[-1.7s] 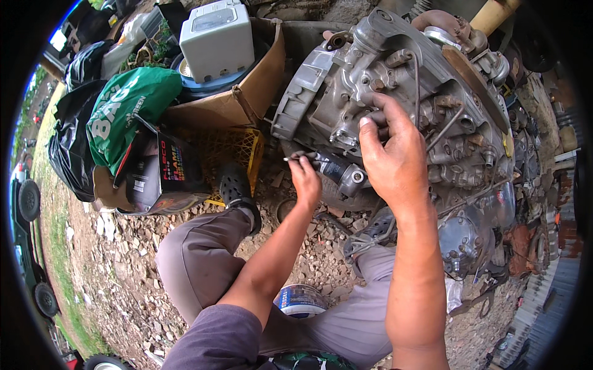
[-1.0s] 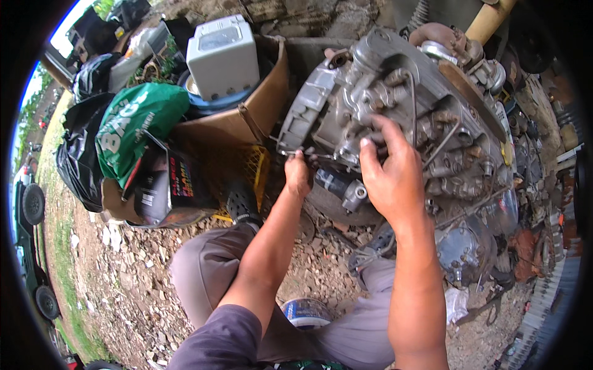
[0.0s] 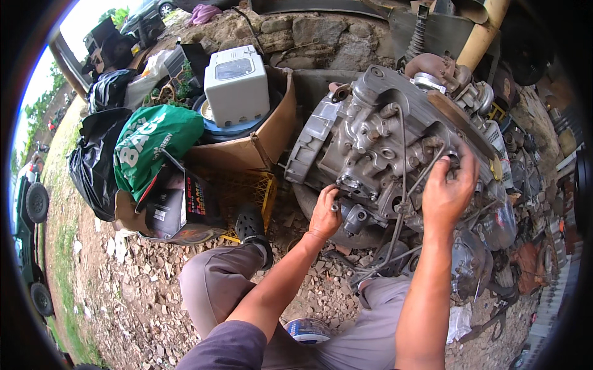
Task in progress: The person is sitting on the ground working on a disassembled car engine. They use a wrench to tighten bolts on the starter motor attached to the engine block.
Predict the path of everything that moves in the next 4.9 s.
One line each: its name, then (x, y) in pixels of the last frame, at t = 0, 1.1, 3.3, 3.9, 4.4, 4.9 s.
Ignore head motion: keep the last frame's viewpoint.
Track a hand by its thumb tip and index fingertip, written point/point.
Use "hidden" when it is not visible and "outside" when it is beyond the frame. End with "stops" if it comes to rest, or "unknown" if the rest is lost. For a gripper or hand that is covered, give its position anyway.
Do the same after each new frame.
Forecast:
metal wrench: (336, 198) (312, 185) (314, 180) (320, 177) (318, 177) (312, 179)
left hand: (336, 202)/(337, 188) (305, 181)/(304, 182) (306, 180)/(305, 175) (312, 175)/(311, 170) (310, 176)/(309, 171) (303, 174)/(306, 175)
right hand: (449, 158)/(455, 140) (425, 163)/(460, 142) (380, 213)/(412, 189) stops

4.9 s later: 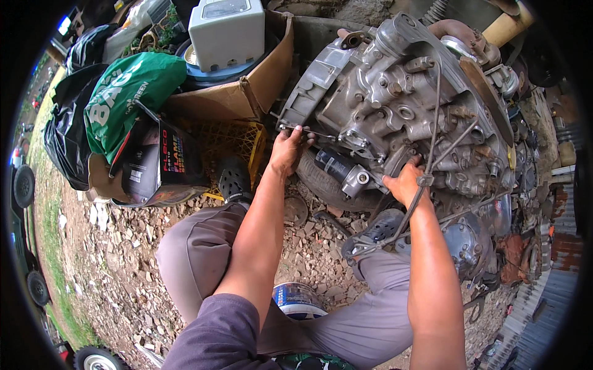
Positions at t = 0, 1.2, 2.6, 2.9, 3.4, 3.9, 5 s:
metal wrench: (309, 132) (324, 131) (325, 151) (327, 148) (359, 182) (327, 151) (337, 142)
left hand: (299, 126)/(302, 127) (313, 121)/(316, 120) (317, 145)/(319, 144) (320, 144)/(323, 143) (357, 192)/(366, 184) (318, 148)/(317, 145) (334, 136)/(334, 132)

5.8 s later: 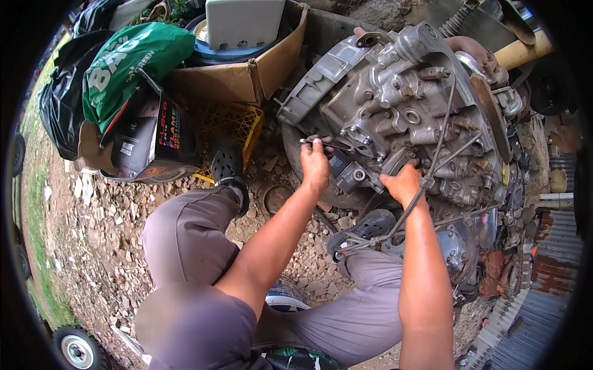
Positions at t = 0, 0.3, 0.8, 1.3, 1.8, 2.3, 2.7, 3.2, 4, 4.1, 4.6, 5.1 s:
metal wrench: (327, 144) (325, 142) (332, 130) (330, 141) (337, 139) (352, 178) (323, 139) (326, 137) (330, 141) (331, 140) (338, 136) (349, 174)
left hand: (317, 139)/(320, 137) (313, 133)/(318, 130) (330, 121)/(329, 121) (324, 135)/(323, 131) (337, 134)/(336, 131) (354, 186)/(357, 178) (314, 130)/(317, 133) (320, 125)/(325, 129) (323, 133)/(330, 137) (326, 131)/(331, 135) (343, 138)/(338, 135) (344, 185)/(351, 173)

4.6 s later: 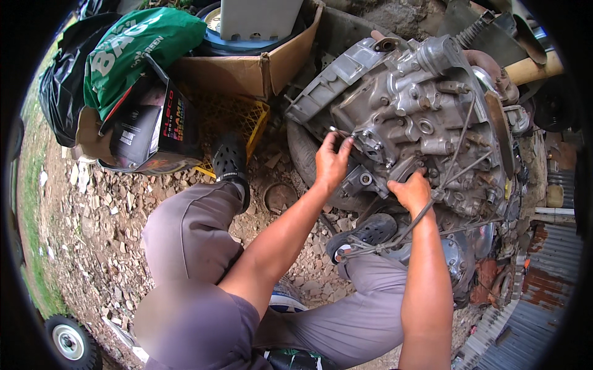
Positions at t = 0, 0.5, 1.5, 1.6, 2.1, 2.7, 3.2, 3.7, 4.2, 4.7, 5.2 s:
metal wrench: (346, 138) (354, 176) (332, 139) (333, 138) (337, 141) (351, 143) (364, 181) (330, 146) (333, 146) stops
left hand: (350, 140)/(346, 136) (348, 187)/(356, 176) (329, 133)/(328, 130) (330, 132)/(330, 130) (331, 134)/(334, 136) (356, 148)/(352, 140) (359, 191)/(368, 183) (321, 141)/(320, 138) (323, 143)/(326, 142) (325, 139)/(328, 141) (330, 139)/(333, 142)

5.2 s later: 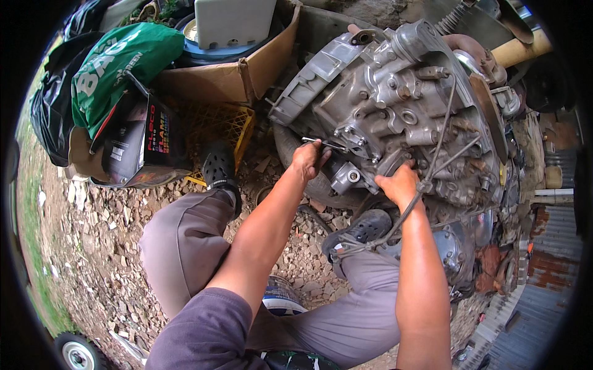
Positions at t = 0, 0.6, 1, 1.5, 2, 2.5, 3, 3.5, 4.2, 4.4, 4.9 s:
metal wrench: (325, 144) (324, 138) (361, 168) (323, 147) (321, 144) (316, 142) (321, 144) (326, 140) (358, 178) (330, 156) (319, 148)
left hand: (318, 139)/(321, 141) (322, 133)/(321, 131) (361, 177)/(365, 166) (317, 149)/(311, 142) (305, 139)/(307, 138) (302, 136)/(308, 135) (306, 138)/(313, 138) (314, 134)/(319, 134) (356, 190)/(366, 180) (329, 158)/(330, 152) (303, 144)/(306, 141)

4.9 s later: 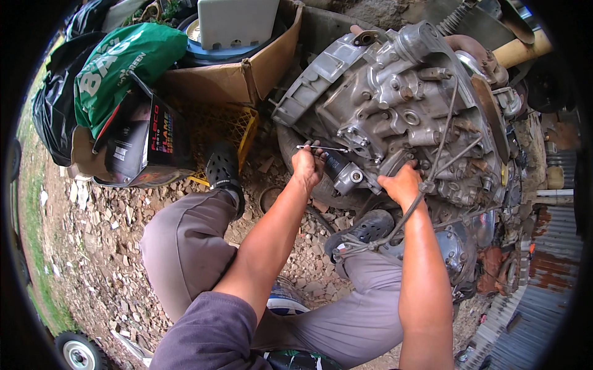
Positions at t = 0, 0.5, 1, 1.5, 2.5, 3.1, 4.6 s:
metal wrench: (322, 148) (326, 148) (329, 139) (357, 159) (319, 144) (325, 146) (318, 144)
left hand: (306, 145)/(310, 141) (311, 145)/(317, 143) (316, 129)/(320, 128) (358, 166)/(361, 154) (302, 141)/(306, 138) (314, 143)/(319, 140) (305, 141)/(310, 141)

